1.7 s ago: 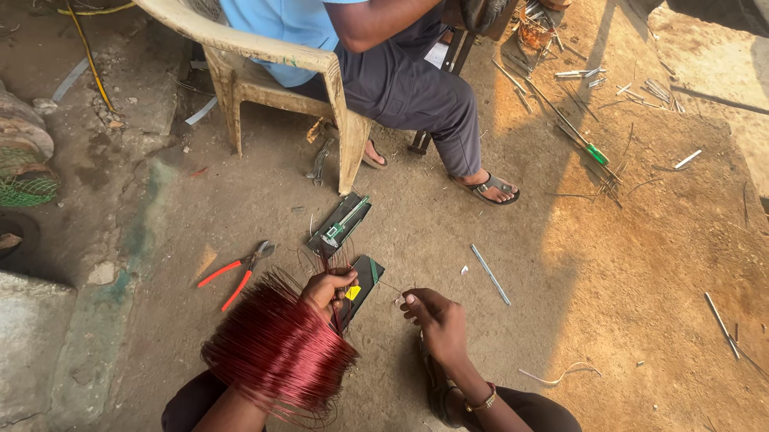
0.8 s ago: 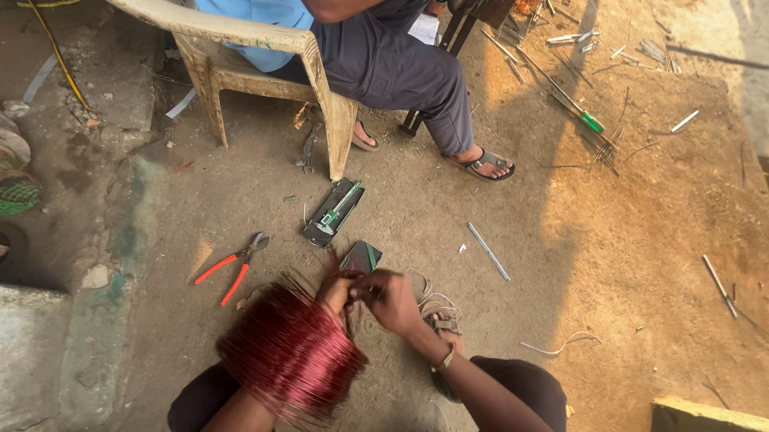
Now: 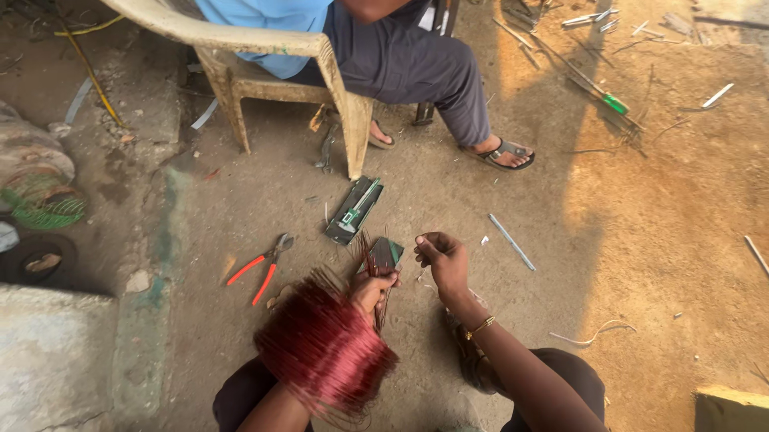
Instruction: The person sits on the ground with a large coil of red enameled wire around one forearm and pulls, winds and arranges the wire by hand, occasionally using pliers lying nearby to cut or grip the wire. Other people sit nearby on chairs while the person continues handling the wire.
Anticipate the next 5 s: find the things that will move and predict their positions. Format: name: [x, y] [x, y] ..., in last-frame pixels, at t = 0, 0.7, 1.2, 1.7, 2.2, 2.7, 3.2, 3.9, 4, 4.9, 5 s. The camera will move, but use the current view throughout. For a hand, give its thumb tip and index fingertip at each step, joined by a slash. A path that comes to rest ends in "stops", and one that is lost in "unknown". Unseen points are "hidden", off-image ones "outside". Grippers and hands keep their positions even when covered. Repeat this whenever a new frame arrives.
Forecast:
coil of red enameled wire: [326, 344] [326, 345] [332, 349] [325, 347] [314, 349] [302, 358] [302, 362] [308, 355] [311, 354] [331, 328] [330, 328]
left hand: [393, 276]/[396, 276] [398, 274]/[401, 273] [414, 279]/[419, 279] [393, 279]/[397, 278] [371, 276]/[373, 276] [362, 278]/[366, 279] [362, 273]/[367, 274] [372, 275]/[377, 276] [373, 277]/[378, 278] [379, 265]/[383, 265] [379, 266]/[384, 268]
right hand: [419, 238]/[417, 243] [415, 248]/[412, 251] [453, 221]/[452, 222] [450, 213]/[448, 216] [449, 211]/[451, 213] [477, 198]/[476, 195] [446, 221]/[444, 219] [508, 243]/[495, 237] [466, 268]/[460, 266] [390, 296]/[381, 289] [390, 297]/[384, 290]

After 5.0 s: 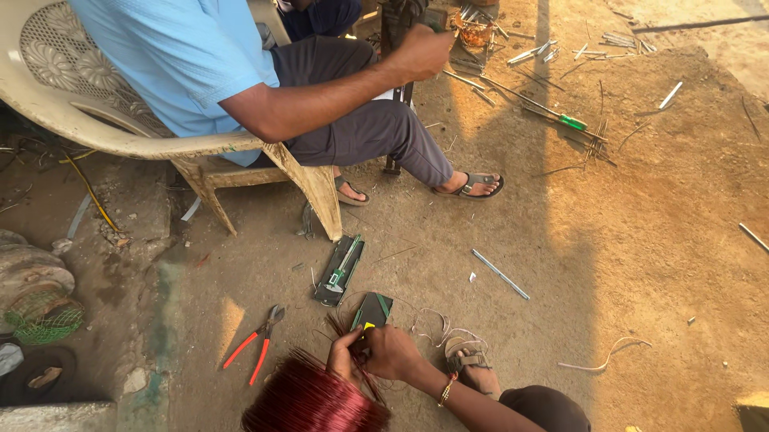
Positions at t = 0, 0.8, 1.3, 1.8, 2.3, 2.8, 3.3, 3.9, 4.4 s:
coil of red enameled wire: [316, 400] [318, 402] [324, 404] [322, 411] [322, 412] [326, 420] stops
left hand: [358, 325]/[364, 327] [358, 326]/[368, 328] [359, 330]/[371, 332] [359, 333]/[368, 336] [359, 335]/[370, 341] [365, 338]/[372, 345] stops
right hand: [369, 357]/[363, 350] [368, 359]/[372, 350] [373, 362]/[376, 352] [370, 367]/[373, 353] [369, 369]/[374, 356] stops

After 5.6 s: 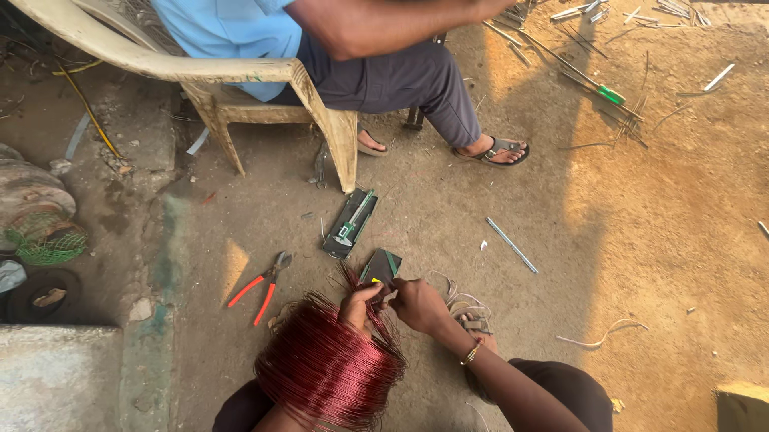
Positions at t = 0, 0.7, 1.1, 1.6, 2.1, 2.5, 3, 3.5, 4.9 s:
coil of red enameled wire: [329, 364] [308, 373] [298, 386] [298, 395] [300, 396] [298, 387] [295, 383] stops
left hand: [379, 285]/[381, 285] [361, 277]/[362, 281] [347, 291]/[349, 293] [356, 298]/[357, 301] [362, 303]/[361, 304] [360, 298]/[361, 297] [350, 284]/[352, 286] [357, 289]/[357, 288] [354, 285]/[364, 281]
right hand: [394, 301]/[392, 289] [466, 236]/[472, 228] [427, 248]/[434, 251] [424, 253]/[431, 260] [431, 247]/[437, 248] [421, 249]/[420, 252] [400, 323]/[401, 310] [493, 236]/[526, 210] [374, 324]/[374, 314]

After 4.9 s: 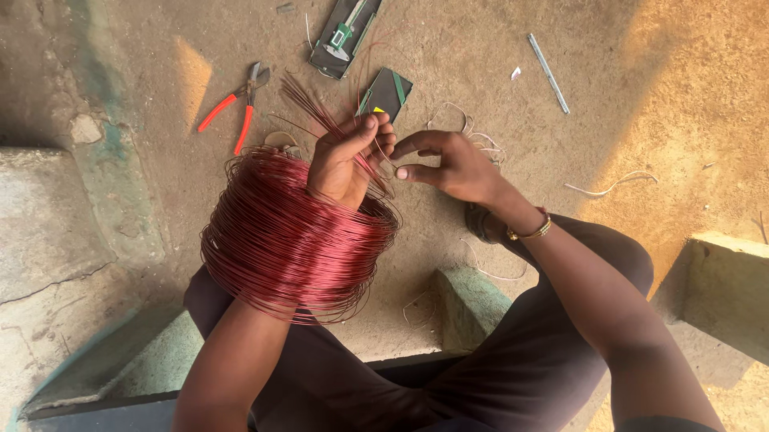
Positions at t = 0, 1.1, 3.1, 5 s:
coil of red enameled wire: [299, 235] [314, 230] [293, 246] [323, 231]
left hand: [369, 120]/[383, 116] [376, 121]/[392, 122] [366, 130]/[376, 132] [400, 132]/[406, 129]
right hand: [397, 175]/[395, 162] [522, 86]/[502, 91] [567, 66]/[618, 36] [529, 96]/[503, 102]

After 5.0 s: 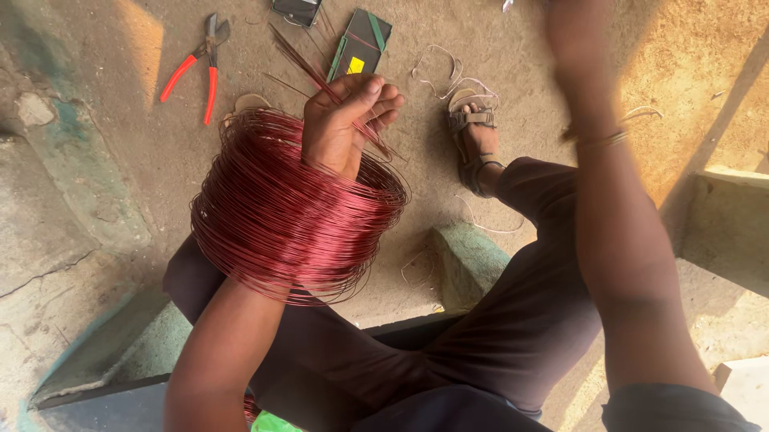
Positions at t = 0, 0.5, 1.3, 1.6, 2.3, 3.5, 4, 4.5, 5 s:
coil of red enameled wire: [298, 205] [288, 211] [284, 211] [290, 207] [287, 210] [289, 211] [289, 208] [290, 211] [292, 205]
left hand: [373, 84]/[379, 81] [372, 85]/[379, 82] [359, 85]/[363, 82] [353, 82]/[355, 76] [354, 82]/[360, 78] [370, 83]/[372, 81] [367, 79]/[369, 75] [363, 80]/[370, 76] [369, 85]/[376, 81]
right hand: [520, 28]/[490, 38] [424, 76]/[434, 52] [439, 85]/[434, 90] [406, 134]/[408, 131] outside outside [469, 66]/[459, 77] [444, 78]/[433, 62] [394, 104]/[387, 78]

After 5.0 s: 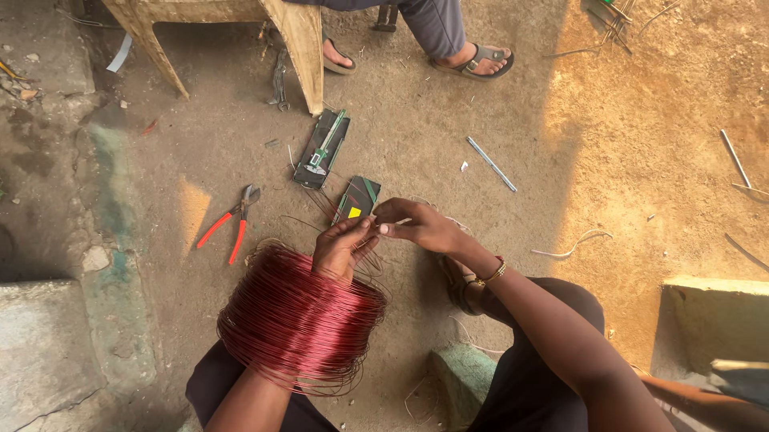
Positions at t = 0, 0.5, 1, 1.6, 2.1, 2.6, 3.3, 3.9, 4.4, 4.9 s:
right hand: [380, 231]/[375, 216] [543, 122]/[540, 111] [374, 246]/[370, 203] [421, 181]/[411, 185] [410, 218]/[393, 200] [435, 179]/[424, 179] [383, 222]/[377, 211] [453, 168]/[448, 147] [467, 149]/[470, 141] [374, 234]/[373, 201]

